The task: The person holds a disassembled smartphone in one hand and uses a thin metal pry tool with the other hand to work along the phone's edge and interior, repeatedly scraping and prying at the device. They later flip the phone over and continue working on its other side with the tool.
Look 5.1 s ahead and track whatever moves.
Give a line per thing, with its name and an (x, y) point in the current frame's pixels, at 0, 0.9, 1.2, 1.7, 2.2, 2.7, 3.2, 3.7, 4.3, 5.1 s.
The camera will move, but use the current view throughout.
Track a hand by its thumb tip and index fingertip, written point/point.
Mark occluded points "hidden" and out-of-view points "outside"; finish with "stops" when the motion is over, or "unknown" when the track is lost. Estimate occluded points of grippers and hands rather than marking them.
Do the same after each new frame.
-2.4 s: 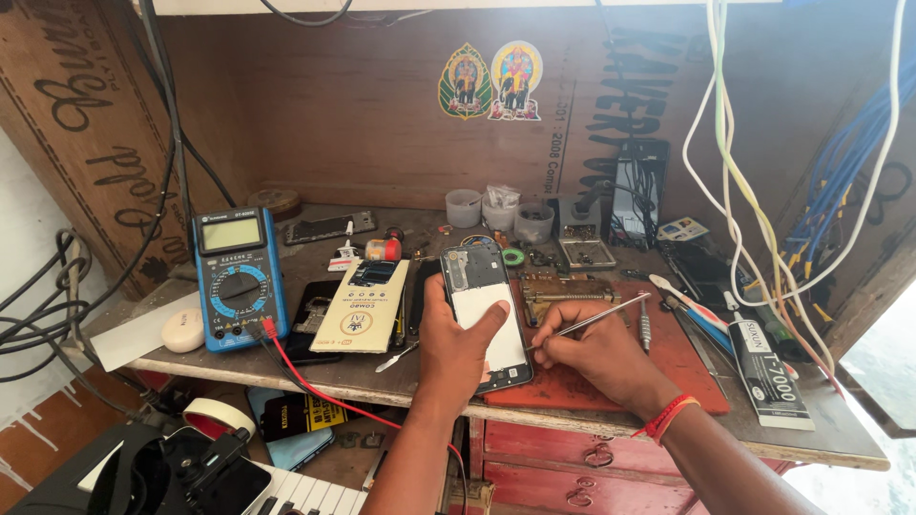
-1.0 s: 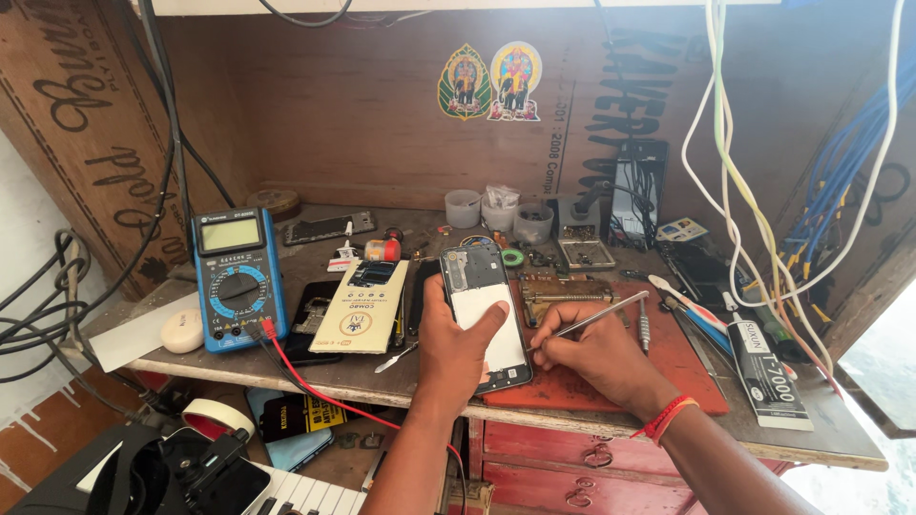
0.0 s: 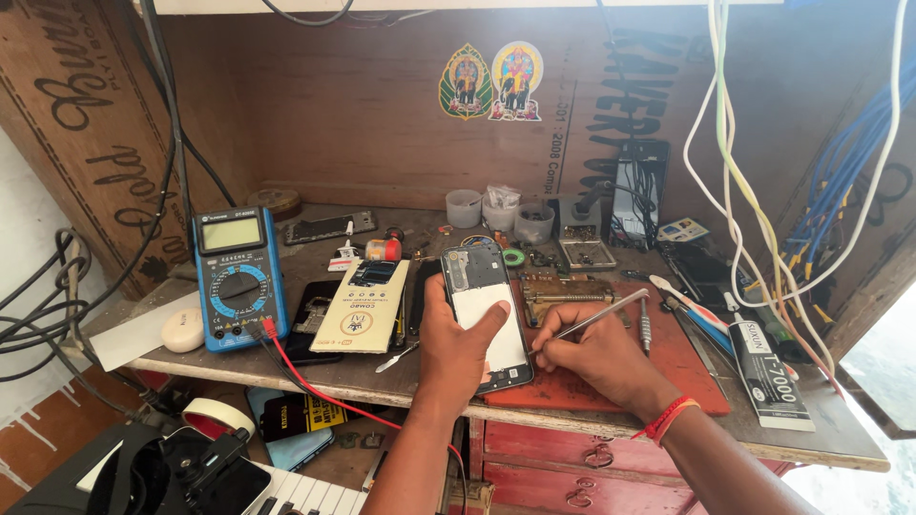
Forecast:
thin metal pry tool: (591, 319) (590, 320) (591, 319) (590, 319) (589, 319) (591, 319) (591, 320) (591, 319) (594, 318) (592, 348)
right hand: (545, 350)/(541, 349) (546, 351)/(542, 351) (545, 352)/(541, 352) (545, 352)/(541, 351) (546, 353)/(543, 352) (545, 354)/(543, 350) (546, 353)/(543, 350) (545, 357)/(545, 352) (549, 354)/(546, 354) (530, 353)/(531, 329)

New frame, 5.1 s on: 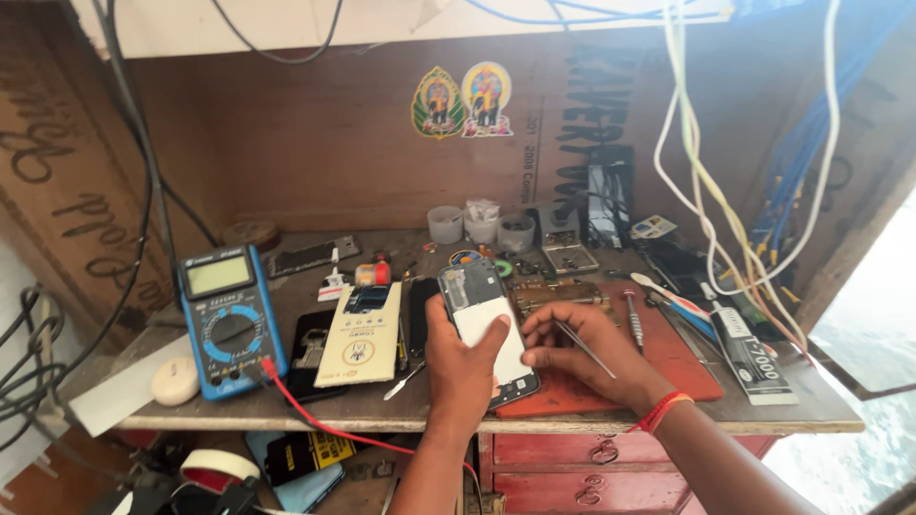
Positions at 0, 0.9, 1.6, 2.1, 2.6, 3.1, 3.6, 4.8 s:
disassembled smartphone: (488, 330) (483, 332) (464, 324) (469, 325) (474, 327) stops
thin metal pry tool: (584, 348) (562, 358) (581, 336) (585, 336) (589, 330) (617, 316) (590, 317) (576, 320)
left hand: (504, 320)/(472, 303) (502, 315)/(468, 300) (479, 305)/(442, 292) (485, 311)/(446, 296) (490, 315)/(457, 299) (496, 316)/(462, 300) (499, 314)/(465, 300) (492, 316)/(457, 301)
right hand: (525, 360)/(523, 336) (524, 386)/(529, 348) (528, 347)/(542, 328) (539, 323)/(536, 330) (543, 324)/(534, 321) (587, 276)/(544, 316) (564, 312)/(549, 309) (548, 323)/(549, 323)

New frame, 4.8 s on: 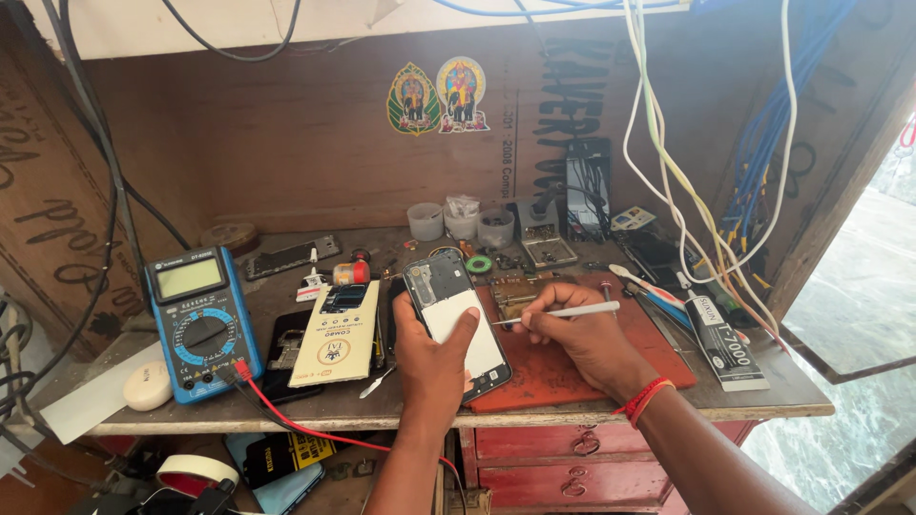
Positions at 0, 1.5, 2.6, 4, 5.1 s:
disassembled smartphone: (457, 325) (462, 326) (501, 325) (504, 367) (515, 379)
thin metal pry tool: (558, 313) (576, 306) (559, 360) (544, 352) (613, 331)
left hand: (472, 311)/(438, 298) (449, 300)/(445, 293) (508, 350)/(476, 292) (479, 354)/(413, 300) (504, 338)/(492, 308)
right hand: (530, 317)/(531, 317) (541, 294)/(524, 295) (520, 369)/(513, 336) (510, 368)/(495, 327) (590, 329)/(592, 309)

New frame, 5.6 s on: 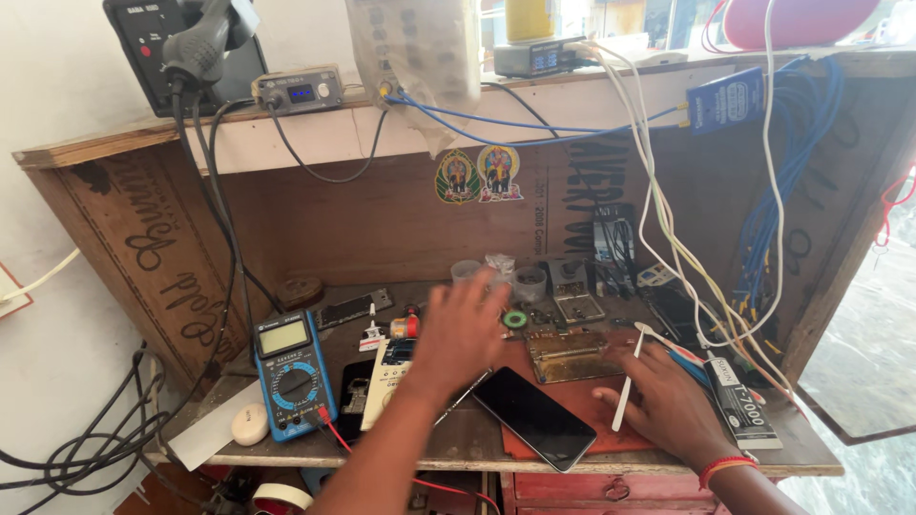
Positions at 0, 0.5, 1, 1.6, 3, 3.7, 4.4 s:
thin metal pry tool: (628, 381) (630, 391) (631, 388) (640, 377) (670, 378) (650, 391) (646, 379)
left hand: (496, 325)/(502, 284) (462, 350)/(439, 343) (456, 338)/(434, 324) (510, 382)/(484, 372) (517, 448)/(502, 362) (525, 473)/(497, 362) (533, 463)/(505, 360)
right hand: (598, 395)/(604, 352) (600, 401)/(621, 384) (599, 395)/(618, 376) (605, 385)/(626, 373) (630, 370)/(637, 370) (624, 372)/(625, 364) (614, 376)/(623, 363)

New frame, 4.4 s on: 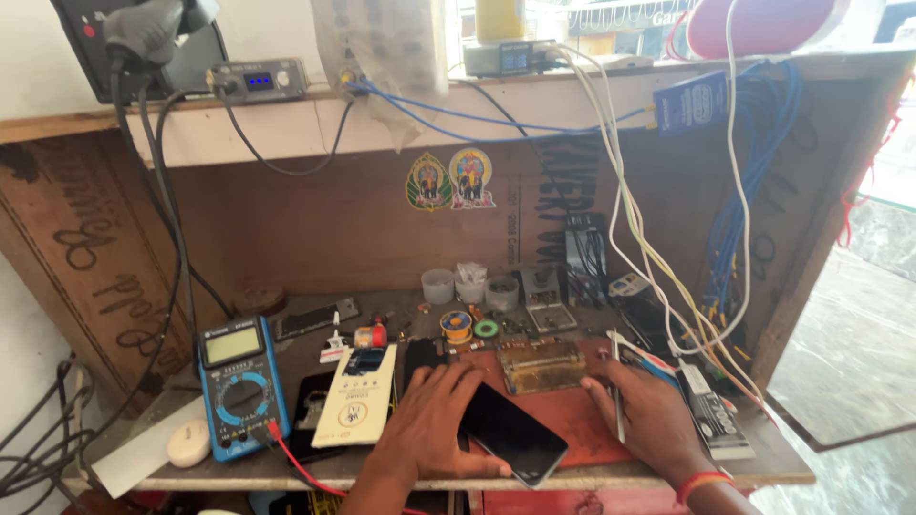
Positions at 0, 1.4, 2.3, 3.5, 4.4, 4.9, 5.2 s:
disassembled smartphone: (507, 432) (517, 445) (486, 438) (495, 436) (497, 444) stops
thin metal pry tool: (618, 391) (579, 454) (629, 460) (594, 493) (556, 508) (582, 505) (576, 507)
left hand: (504, 481)/(477, 372) (511, 496)/(513, 390) (502, 487)/(496, 401) (509, 483)/(500, 402) stops
right hand: (587, 387)/(596, 374) (540, 492)/(555, 425) (694, 472)/(590, 416) (554, 479)/(564, 474) (543, 498)/(555, 492) (558, 496)/(561, 486) (551, 481)/(558, 484)

